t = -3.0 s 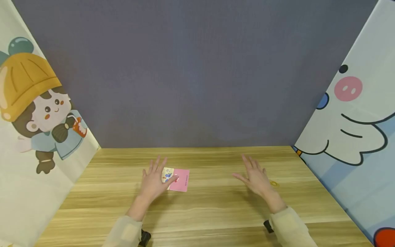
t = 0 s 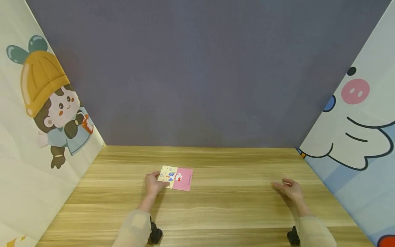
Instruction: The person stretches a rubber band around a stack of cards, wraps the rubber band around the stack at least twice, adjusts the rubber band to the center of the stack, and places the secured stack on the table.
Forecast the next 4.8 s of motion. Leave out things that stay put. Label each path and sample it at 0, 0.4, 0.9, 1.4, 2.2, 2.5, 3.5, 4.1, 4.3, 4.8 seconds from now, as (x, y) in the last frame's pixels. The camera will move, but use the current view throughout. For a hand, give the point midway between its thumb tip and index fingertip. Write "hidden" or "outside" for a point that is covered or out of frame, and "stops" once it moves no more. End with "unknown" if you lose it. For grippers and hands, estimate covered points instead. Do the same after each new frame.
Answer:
pink and yellow card stack: (175, 178) (175, 178) (176, 178) (176, 178) (175, 177) (176, 178) (179, 180) (182, 176) (184, 176) (188, 177)
yellow rubber band: hidden (271, 184) (271, 184) (270, 185) (270, 183) (269, 182) (263, 180) (255, 179) stops
left hand: (164, 180) (166, 180) (165, 181) (165, 181) (165, 181) (166, 178) (166, 180) (169, 177) (171, 178) (174, 178)
right hand: (282, 183) (280, 186) (280, 189) (279, 190) (276, 186) (273, 186) (269, 181) (265, 181) (263, 181) (260, 183)

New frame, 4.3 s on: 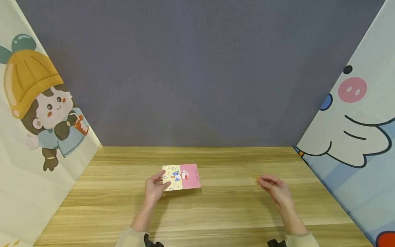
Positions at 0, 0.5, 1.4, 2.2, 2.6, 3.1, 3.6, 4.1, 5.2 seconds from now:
pink and yellow card stack: (181, 177) (185, 177) (187, 178) (191, 176) (193, 176) (195, 176) (194, 176) (195, 176) (200, 176)
yellow rubber band: (257, 179) (255, 180) (254, 180) (246, 174) (239, 176) (235, 178) (237, 182) (238, 182) (233, 185)
left hand: (168, 179) (171, 179) (173, 180) (177, 178) (179, 178) (180, 178) (181, 178) (181, 178) (186, 177)
right hand: (263, 180) (260, 182) (260, 184) (249, 177) (243, 179) (240, 181) (242, 186) (235, 183) (228, 185)

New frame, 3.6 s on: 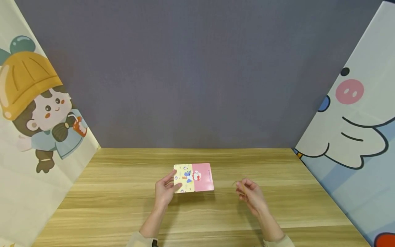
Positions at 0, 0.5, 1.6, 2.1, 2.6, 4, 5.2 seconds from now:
pink and yellow card stack: (193, 178) (193, 177) (199, 177) (202, 178) (203, 178) (207, 190) (208, 192)
yellow rubber band: (236, 183) (237, 183) (232, 186) (225, 184) (221, 181) (225, 175) (223, 176)
left hand: (179, 179) (180, 179) (185, 179) (187, 177) (187, 177) (192, 187) (193, 189)
right hand: (241, 187) (234, 184) (227, 186) (221, 185) (219, 184) (218, 169) (222, 154)

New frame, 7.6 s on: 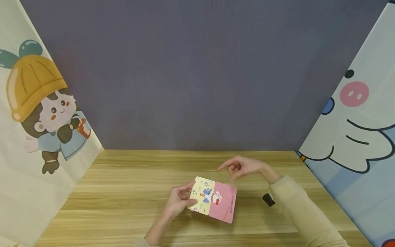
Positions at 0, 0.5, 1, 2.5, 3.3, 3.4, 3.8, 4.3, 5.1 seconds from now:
pink and yellow card stack: (212, 199) (213, 201) (212, 200) (204, 183) stops
yellow rubber band: (227, 188) (225, 196) (225, 197) (219, 183) (217, 182) (217, 182) (216, 181) stops
left hand: (197, 194) (198, 195) (197, 194) (188, 183) (188, 181) (187, 181) (188, 180) (187, 180) (186, 182)
right hand: (227, 177) (226, 190) (227, 194) (217, 190) (217, 190) (217, 190) (218, 190) (217, 190) (220, 181)

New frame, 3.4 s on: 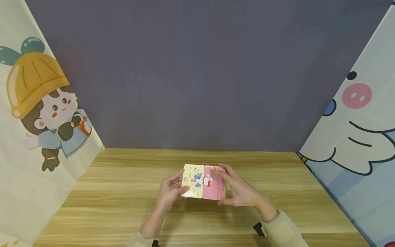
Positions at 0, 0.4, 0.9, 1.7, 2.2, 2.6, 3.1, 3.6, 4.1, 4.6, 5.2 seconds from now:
yellow rubber band: (217, 183) (216, 181) (215, 181) (214, 183) (214, 180) (214, 177) (214, 175) (213, 176) (214, 176) stops
right hand: (217, 190) (218, 190) (218, 190) (220, 181) (222, 186) (220, 191) (219, 193) (216, 194) stops

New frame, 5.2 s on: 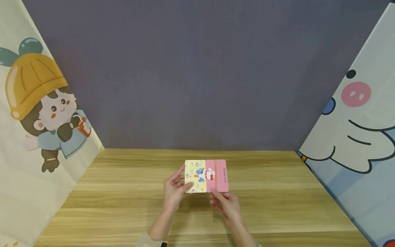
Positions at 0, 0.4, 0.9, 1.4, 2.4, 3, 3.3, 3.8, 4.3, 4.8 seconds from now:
right hand: (215, 194) (218, 193) (212, 194) (216, 193) (210, 200) (225, 182) (229, 171) (224, 163) (221, 163) (221, 166)

